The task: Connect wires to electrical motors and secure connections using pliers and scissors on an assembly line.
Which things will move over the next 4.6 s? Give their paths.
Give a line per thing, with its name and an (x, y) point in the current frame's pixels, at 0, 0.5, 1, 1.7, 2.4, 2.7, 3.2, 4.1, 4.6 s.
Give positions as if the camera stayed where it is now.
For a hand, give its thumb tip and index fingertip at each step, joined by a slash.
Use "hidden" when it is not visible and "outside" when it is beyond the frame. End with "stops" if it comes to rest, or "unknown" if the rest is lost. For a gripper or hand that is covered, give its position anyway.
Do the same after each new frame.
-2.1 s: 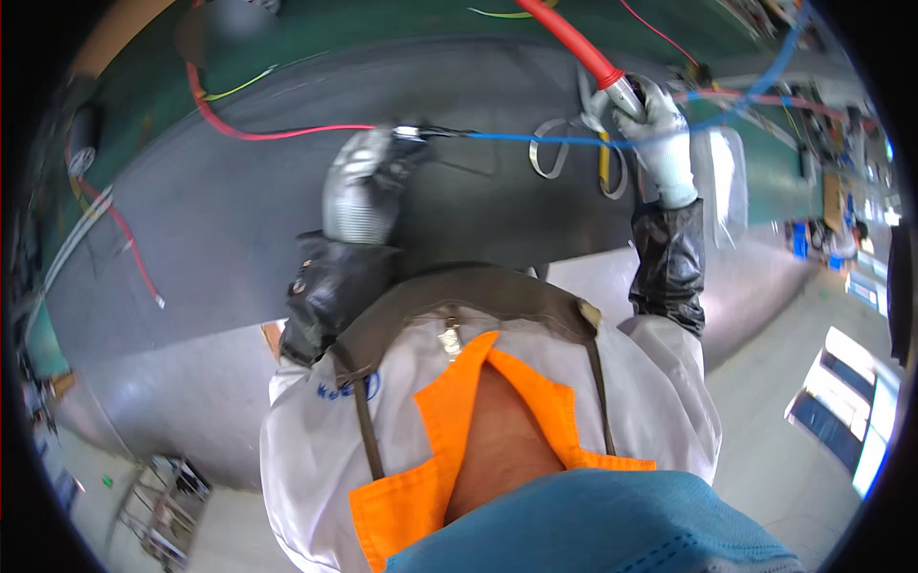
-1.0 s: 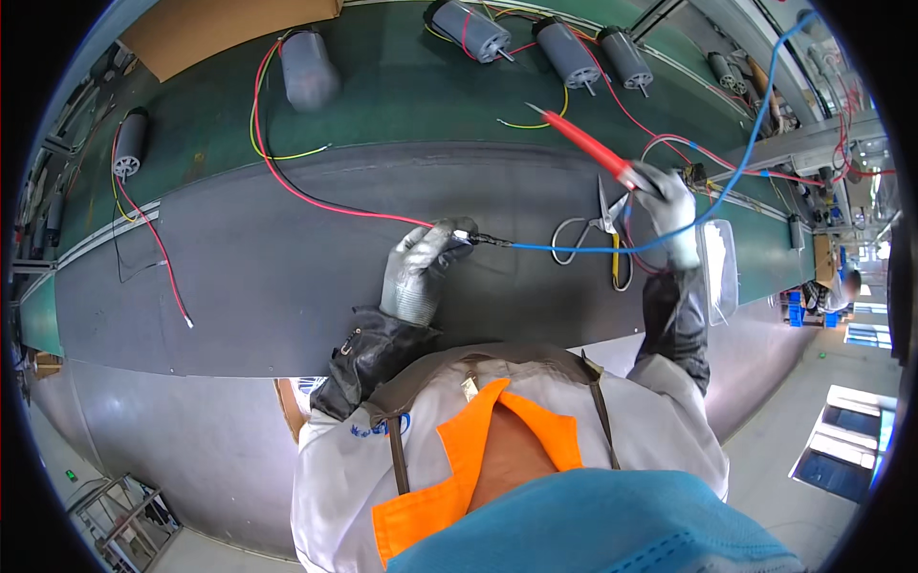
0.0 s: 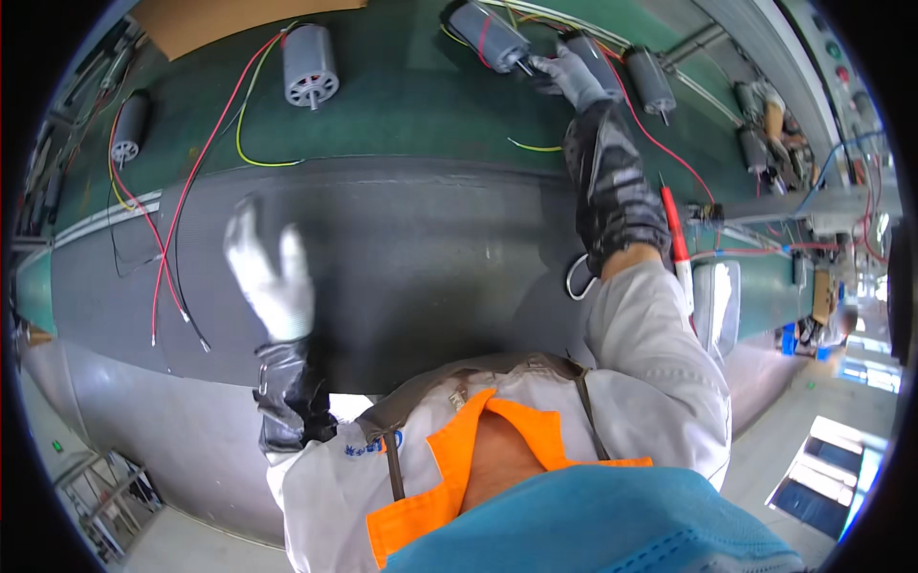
grey motor with wires: (488, 34) (407, 47) (477, 259) (527, 307) (497, 301) (495, 305) (481, 307) (472, 316) (452, 287)
grey motor with wires: (594, 63) (594, 63) (584, 72) (569, 85) hidden hidden hidden hidden hidden
grey motor with wires: (648, 80) (648, 80) (648, 80) (648, 80) (622, 162) (637, 179) (618, 176) stops
left hand: (286, 228)/(252, 200) (345, 188)/(330, 159) (436, 250)/(434, 201) (573, 277)/(577, 243) (493, 275)/(459, 232) (485, 275)/(454, 227) (462, 296)/(441, 232) (410, 302)/(413, 312) (429, 256)/(394, 272)
right hand: (534, 58)/(537, 48) (427, 80)/(438, 41) (464, 340)/(489, 271) (585, 91)/(612, 56) (627, 126)/(648, 128) (649, 134)/(668, 115) (585, 69)/(593, 30) (532, 313)/(519, 313) (475, 419)/(450, 406)

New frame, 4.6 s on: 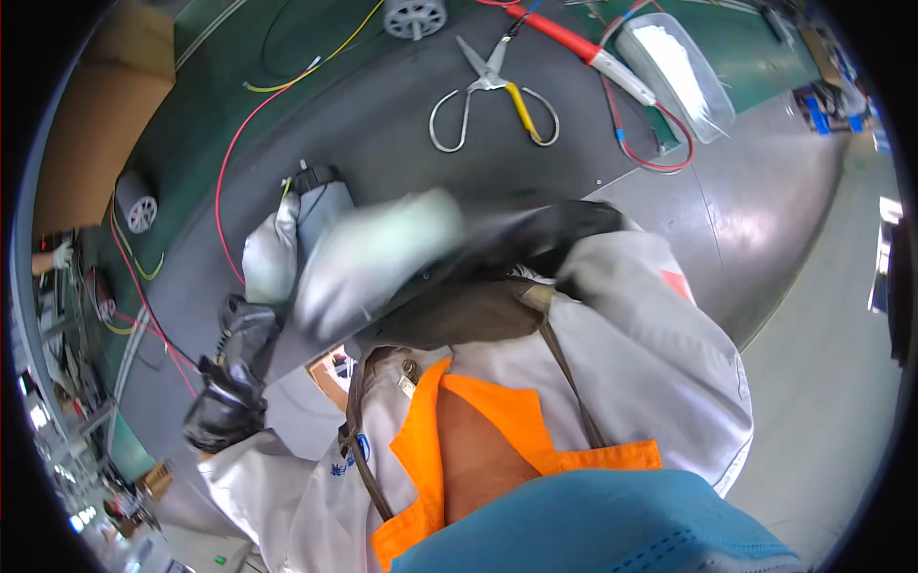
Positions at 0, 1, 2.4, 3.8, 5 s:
scissors with yellow handle: (491, 83) (491, 83) (491, 83) (491, 83) (449, 185)
grey motor with wires: (324, 212) (357, 244) (370, 248) (383, 250) (383, 247)
white zip tie: hidden (615, 2) (305, 182) (357, 176) (341, 177)
left hand: (292, 200)/(292, 229) (324, 200)/(317, 224) (345, 188)/(343, 177) (367, 220)/(365, 197) (331, 115)/(355, 119)
right hand: (368, 327)/(344, 323) (633, 16)/(628, 13) (356, 164)/(345, 137) (362, 144)/(363, 154) (467, 208)/(460, 156)

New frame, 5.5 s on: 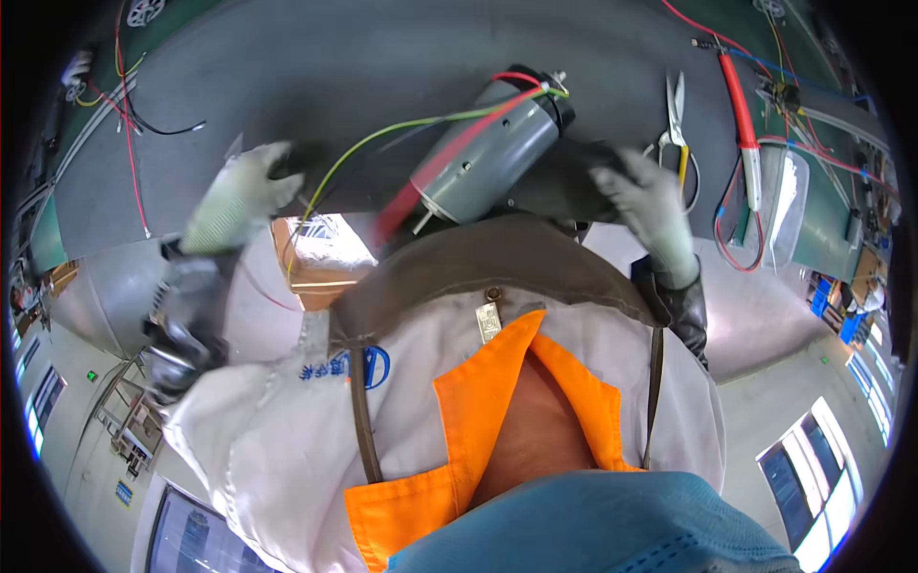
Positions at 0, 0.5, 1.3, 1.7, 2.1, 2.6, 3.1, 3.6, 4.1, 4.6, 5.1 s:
red test probe: (743, 122) (743, 122) (743, 122) (743, 122) (743, 122) (743, 122) (743, 122) (743, 122) outside outside outside
blue test lead with clip: (767, 64) (767, 64) (732, 113) (661, 165) (648, 182) (627, 214) (624, 220) (618, 99) (624, 137) (644, 156) (636, 142)
grey motor with wires: (491, 146) outside hidden hidden hidden hidden hidden outside stops
white zip tie: (234, 149) (338, 116) stops
left hand: (303, 175)/(296, 147) outside (382, 217)/(395, 218) (495, 47)/(516, 60) (513, 34)/(531, 47) (521, 46)/(534, 53) (551, 65)/(549, 71) (485, 29)/(513, 41) (415, 72)/(444, 63) (440, 45)/(474, 43) (438, 51)/(470, 44)
right hand: (592, 172)/(599, 139) outside (556, 125)/(541, 125) (581, 116)/(567, 75) (580, 105)/(595, 52) (567, 120)/(597, 68) (561, 128)/(582, 74) (639, 109)/(663, 62) (687, 56)/(684, 30) unknown

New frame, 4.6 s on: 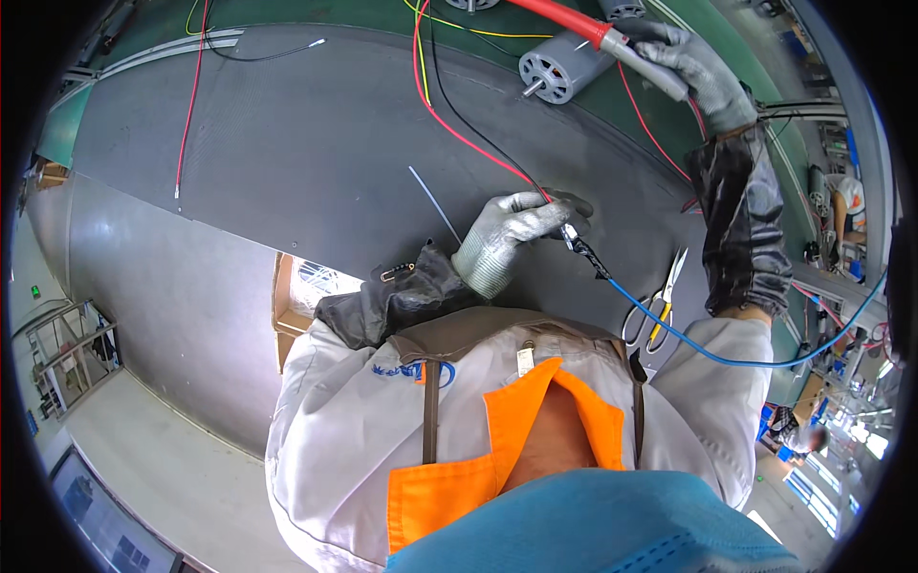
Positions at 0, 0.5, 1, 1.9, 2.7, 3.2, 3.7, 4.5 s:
red test probe: (595, 33) (630, 57) (727, 278) stops
blue test lead with clip: (643, 309) (638, 298) (616, 274) (744, 235) stops
grey motor with wires: (567, 64) (567, 64) (567, 64) (565, 84) (599, 286) (596, 229) (537, 179) (520, 218)
left hand: (556, 205)/(570, 206) (557, 212)/(571, 209) (542, 181)/(561, 199) (560, 77)/(539, 74) (563, 334)/(573, 222) (596, 206)/(580, 193) (549, 96)/(533, 109) (517, 158)/(495, 148)
right hand: (644, 47)/(620, 31) (682, 90)/(677, 59) (656, 316)/(697, 255) (560, 102)/(605, 76) (593, 277)/(591, 278) (683, 364)/(689, 346) (429, 307)/(416, 307) (747, 315)/(748, 312)

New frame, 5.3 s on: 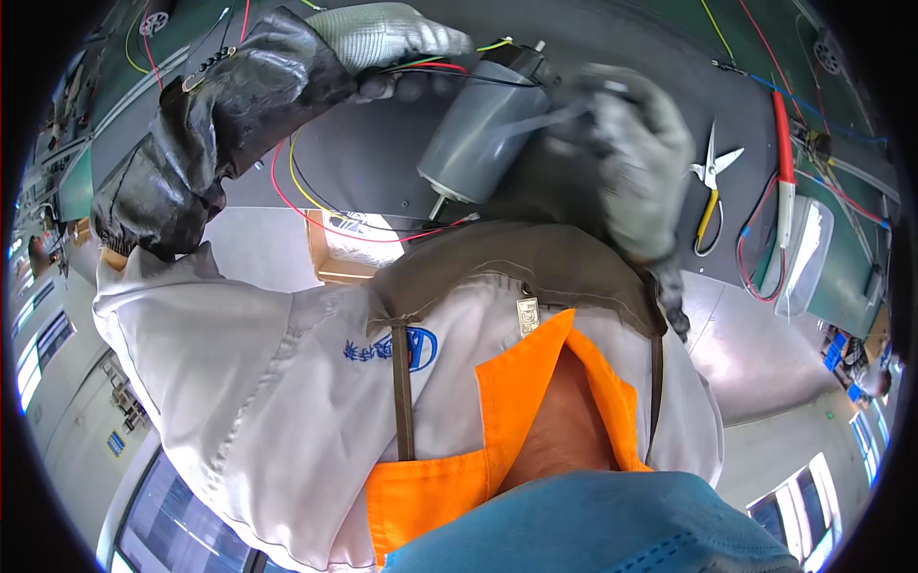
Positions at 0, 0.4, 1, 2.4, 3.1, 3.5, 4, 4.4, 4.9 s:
scissors with yellow handle: (710, 178) (710, 178) (710, 178) (710, 178) (710, 178) (710, 178) (710, 169) (675, 225) (632, 155)
grey motor with wires: (485, 129) (485, 129) (485, 129) (515, 158) (529, 158) (518, 166) (516, 148) stops
white zip tie: (542, 122) (440, 98) (459, 85) (558, 65) (591, 61) (599, 127) (649, 94) (585, 58) (587, 53)
left hand: (454, 49)/(447, 78) (456, 64)/(456, 102) (442, 51)/(419, 84) (545, 84)/(544, 56) (562, 101)/(564, 82) (534, 116)/(559, 103) (575, 106)/(589, 69) (583, 24)/(601, 29) (554, 47)/(596, 7)
right hand: (602, 98)/(598, 70) (490, 145)/(463, 123) (519, 128)/(501, 99) (580, 69)/(578, 49) (618, 43)/(614, 52) (629, 90)/(615, 97) (672, 181)/(715, 168) (663, 259)/(693, 226) (635, 184)/(624, 139)

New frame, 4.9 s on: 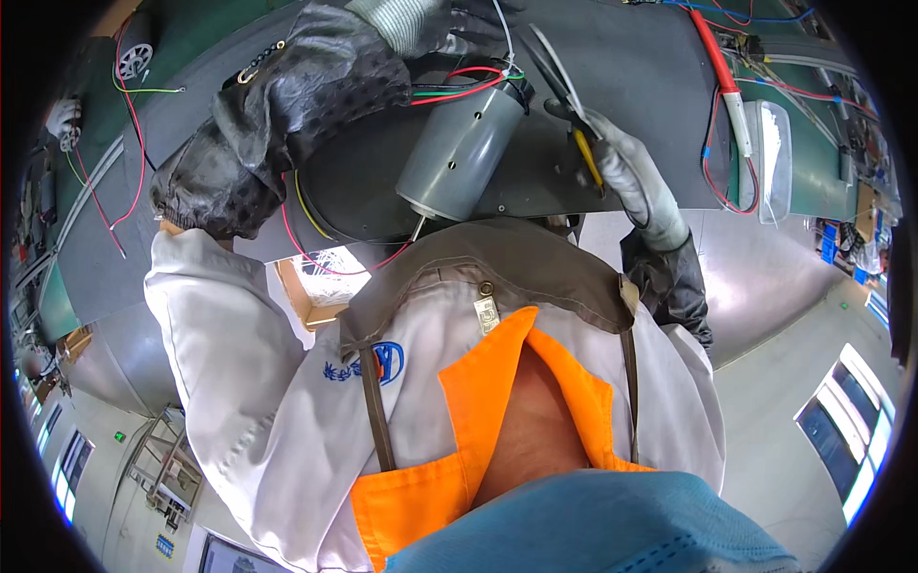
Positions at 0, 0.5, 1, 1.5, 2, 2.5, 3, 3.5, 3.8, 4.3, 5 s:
red test probe: (721, 74) (721, 74) (721, 74) (721, 74) (721, 74) (721, 74) (721, 74) (721, 74) (721, 74) outside outside
blue test lead with clip: (746, 17) (746, 17) (746, 17) (746, 17) (527, 127) (594, 71) (574, 102) (596, 111) (574, 47) (609, 106) (626, 132)
scissors with yellow handle: (577, 115) (613, 117) (652, 92) stops
grey motor with wires: (463, 143) (463, 143) outside outside stops
left hand: (469, 33)/outside (271, 146)/(373, 104) outside (300, 78)/(319, 69) (342, 130)/(365, 133) (411, 13)/(442, 23) (419, 12)/(432, 19) (442, 31)/(452, 35) (393, 14)/(417, 14) (468, 56)/(476, 52) (470, 70)/(489, 72)
right hand: (589, 143)/(565, 103) (594, 129)/(611, 93) outside (762, 39)/(754, 28) (441, 162)/(426, 151) (511, 47)/(486, 8) (486, 63)/(479, 10) (473, 68)/(465, 11) (653, 66)/(679, 28) (663, 39)/(669, 18) outside

